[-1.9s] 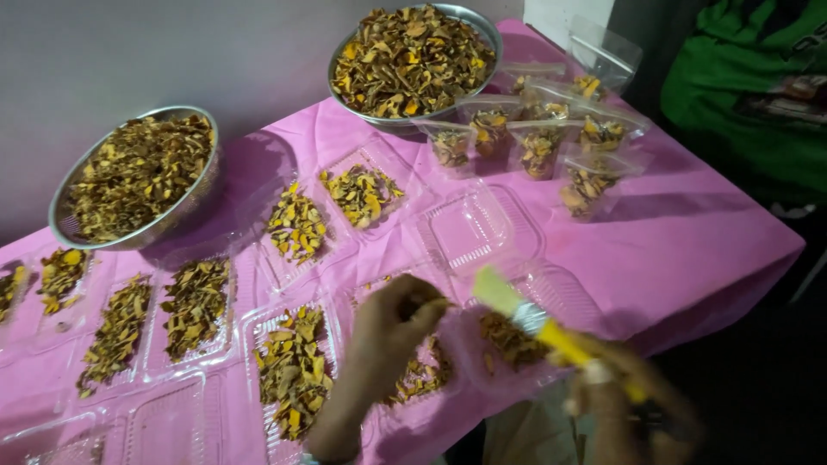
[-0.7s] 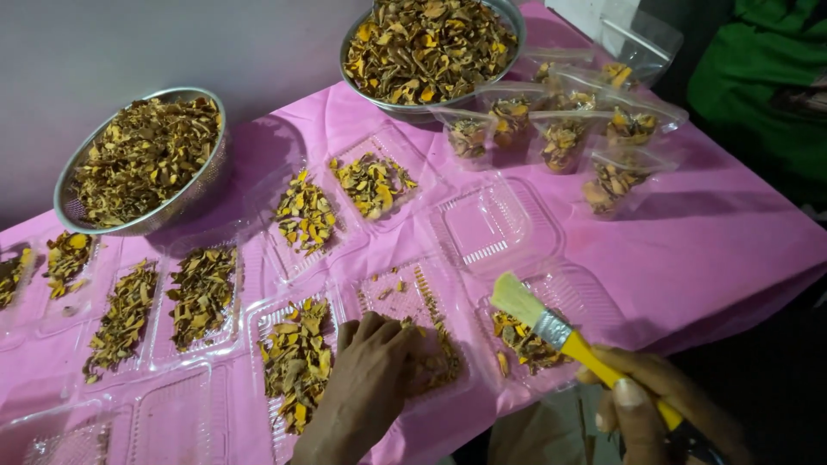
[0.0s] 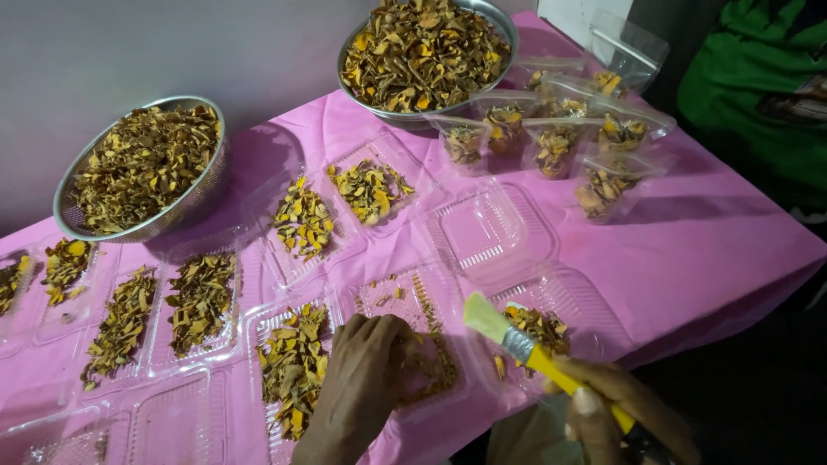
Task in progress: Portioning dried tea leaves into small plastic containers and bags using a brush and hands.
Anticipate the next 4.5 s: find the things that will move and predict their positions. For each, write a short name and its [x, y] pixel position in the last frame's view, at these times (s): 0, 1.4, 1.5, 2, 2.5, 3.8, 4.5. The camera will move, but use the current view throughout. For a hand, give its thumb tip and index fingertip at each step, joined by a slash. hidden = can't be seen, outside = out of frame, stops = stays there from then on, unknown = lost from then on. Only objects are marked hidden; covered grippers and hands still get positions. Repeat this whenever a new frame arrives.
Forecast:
yellow-handled paintbrush: [540, 359] [471, 376] [470, 394] [579, 358] [654, 351] [482, 373] [574, 341]
left hand: [405, 357]/[410, 346] [402, 334]/[402, 326] [402, 332]/[401, 327] [455, 326]/[462, 316] [504, 320]/[506, 313] [403, 345]/[406, 337] [448, 333]/[453, 324]
right hand: [587, 397]/[559, 364] [504, 405]/[484, 381] [507, 408]/[481, 387] [629, 387]/[587, 390] [725, 394]/[688, 362] [517, 425]/[497, 383] [625, 377]/[594, 350]

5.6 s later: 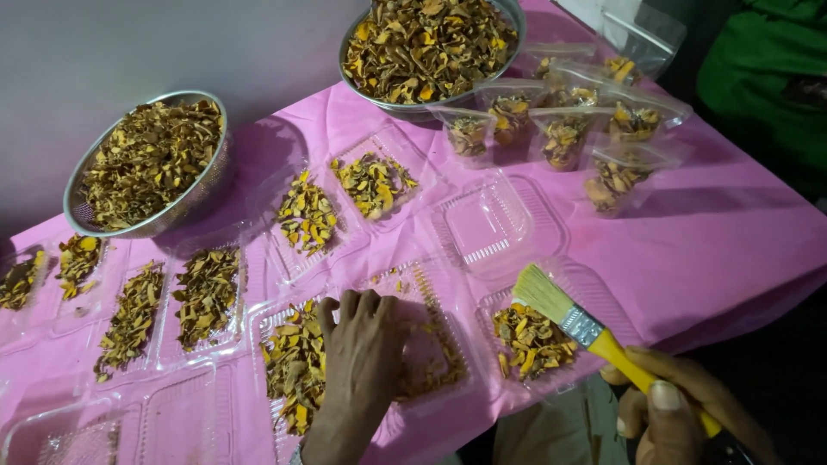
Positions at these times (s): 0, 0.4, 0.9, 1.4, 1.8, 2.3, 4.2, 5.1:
yellow-handled paintbrush: [605, 345] [598, 346] [595, 347] [594, 349] [590, 354] [582, 360] [546, 341] [596, 348]
left hand: [397, 335]/[390, 311] [401, 326]/[400, 288] [423, 347]/[409, 313] [399, 404]/[388, 345] [377, 395]/[387, 359] [404, 361]/[400, 346] [395, 316]/[395, 328] [408, 380]/[395, 329]
right hand: [662, 394]/[638, 352] [658, 386]/[626, 353] [654, 385]/[625, 353] [654, 390]/[620, 356] [650, 396]/[616, 359] [640, 397]/[608, 363] [606, 379]/[568, 367] [661, 390]/[632, 357]

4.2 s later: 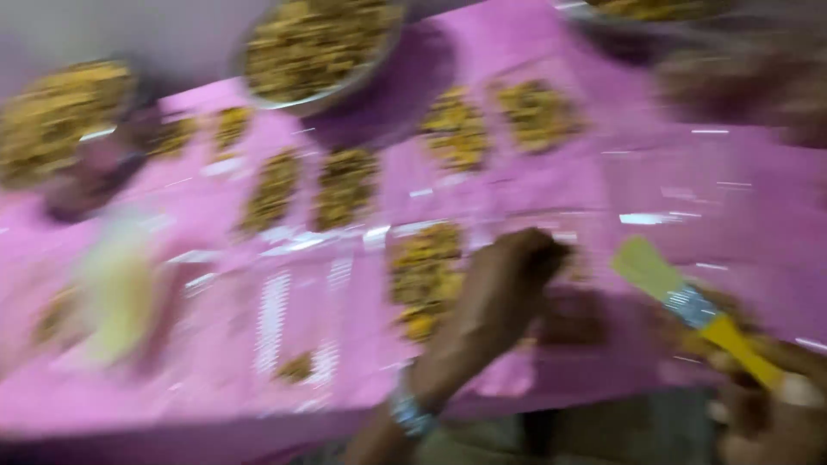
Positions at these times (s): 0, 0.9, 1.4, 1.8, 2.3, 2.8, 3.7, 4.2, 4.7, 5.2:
yellow-handled paintbrush: [718, 329] [822, 353] [711, 354] [638, 326] [657, 328] outside [627, 246] [533, 260] [535, 268] [571, 255]
left hand: [568, 256]/[561, 269] [534, 325]/[535, 272] [549, 322]/[547, 306] [537, 269]/[533, 271] [552, 255]/[551, 259] [679, 293]/[677, 283] [543, 375]/[516, 320] [517, 353]/[521, 333] stops
right hand: [810, 390]/[736, 364] outside [783, 410]/[737, 365] [688, 370]/[663, 338] [695, 370]/[665, 332] outside [626, 271]/[598, 227] [540, 278]/[513, 252] [547, 289]/[513, 269] [590, 293]/[544, 252]

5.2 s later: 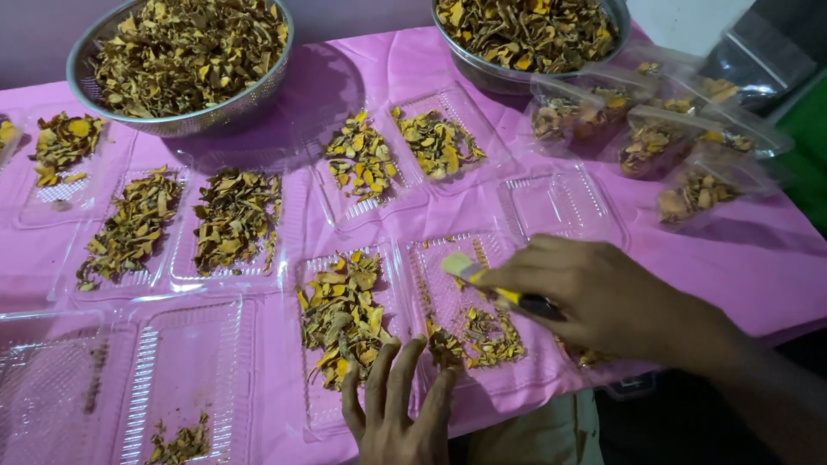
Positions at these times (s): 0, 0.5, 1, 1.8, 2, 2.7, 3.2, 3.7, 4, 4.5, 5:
yellow-handled paintbrush: [496, 287] [523, 303] [537, 330] [485, 330] [531, 338] [517, 341] [577, 327] [622, 317] [633, 313] [604, 361] [599, 369]
left hand: [449, 384]/[453, 367] [449, 380]/[452, 365] [454, 382]/[451, 365] [455, 382]/[446, 374] [457, 386]/[448, 375] [459, 383]/[449, 370] [467, 384]/[465, 369] [457, 369]/[508, 316] [490, 346]/[504, 333] [479, 340]/[488, 316] [473, 325]/[494, 309]
right hand: [515, 322]/[472, 285] [526, 328]/[501, 298] [541, 352]/[516, 326] [497, 358]/[472, 340] [532, 366]/[504, 352] [520, 360]/[492, 348] [592, 359]/[565, 324] [653, 370]/[647, 326] [665, 357]/[658, 318] [631, 384]/[617, 365] [621, 394]/[605, 375]

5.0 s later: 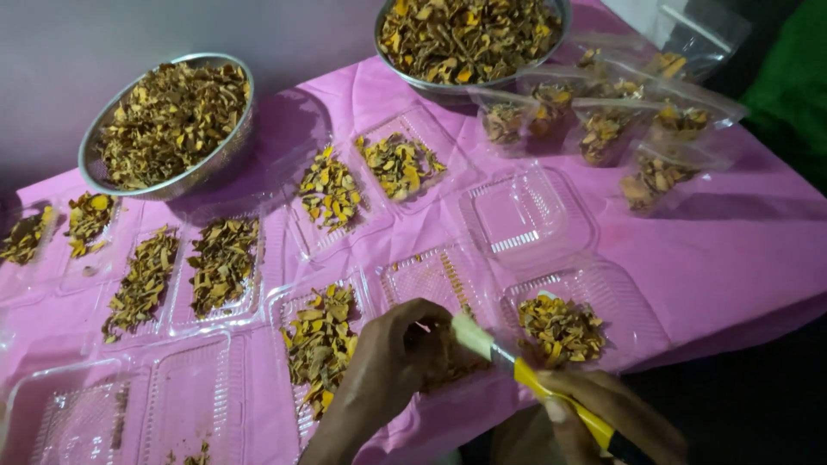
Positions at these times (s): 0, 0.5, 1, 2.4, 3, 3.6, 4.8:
yellow-handled paintbrush: [526, 375] [504, 375] [741, 361] [510, 372] [517, 377] [717, 378] [484, 341]
left hand: [429, 338]/[450, 320] [436, 323]/[444, 321] [557, 321]/[560, 321] [439, 341]/[447, 323] [435, 330]/[441, 320] [552, 319]/[558, 324] [447, 390]/[431, 357]
right hand: [544, 398]/[533, 380] [545, 399]/[538, 381] [812, 404]/[780, 374] [540, 412]/[528, 381] [539, 390]/[526, 376] [775, 410]/[747, 394] [481, 353]/[474, 337]

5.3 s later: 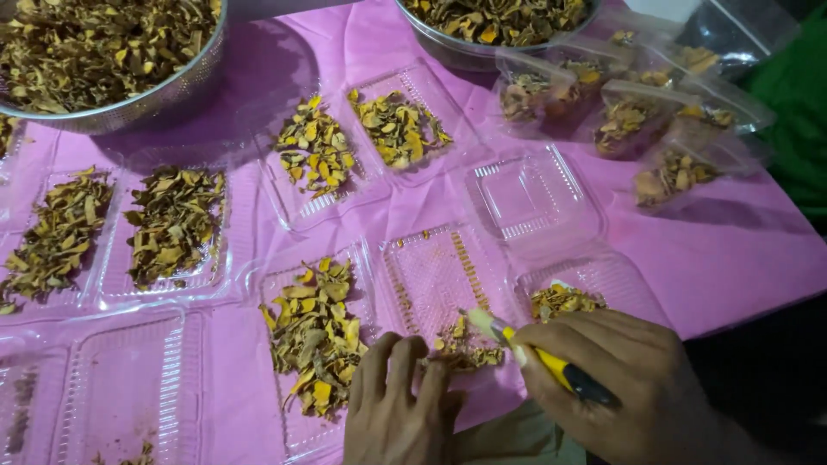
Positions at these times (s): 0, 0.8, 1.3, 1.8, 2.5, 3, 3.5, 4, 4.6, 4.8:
yellow-handled paintbrush: [532, 350] [466, 353] [475, 357] [477, 354] [510, 329] [604, 306] [620, 330] [579, 355] [614, 363] [691, 356]
left hand: [461, 393]/[440, 360] [420, 396]/[411, 382] [414, 387]/[413, 384] [413, 389]/[419, 385] [418, 389]/[416, 396] [460, 358]/[460, 325] [457, 360]/[455, 343] [449, 333]/[453, 319] [498, 321]/[503, 312] [577, 307]/[580, 296]
right hand: [515, 357]/[518, 345] [473, 382]/[450, 362] [484, 374]/[462, 377] [489, 372]/[464, 381] [522, 353]/[489, 350] [648, 351]/[602, 318] [651, 361]/[623, 338] [601, 380]/[588, 351] [653, 389]/[616, 395] [739, 431]/[715, 366]

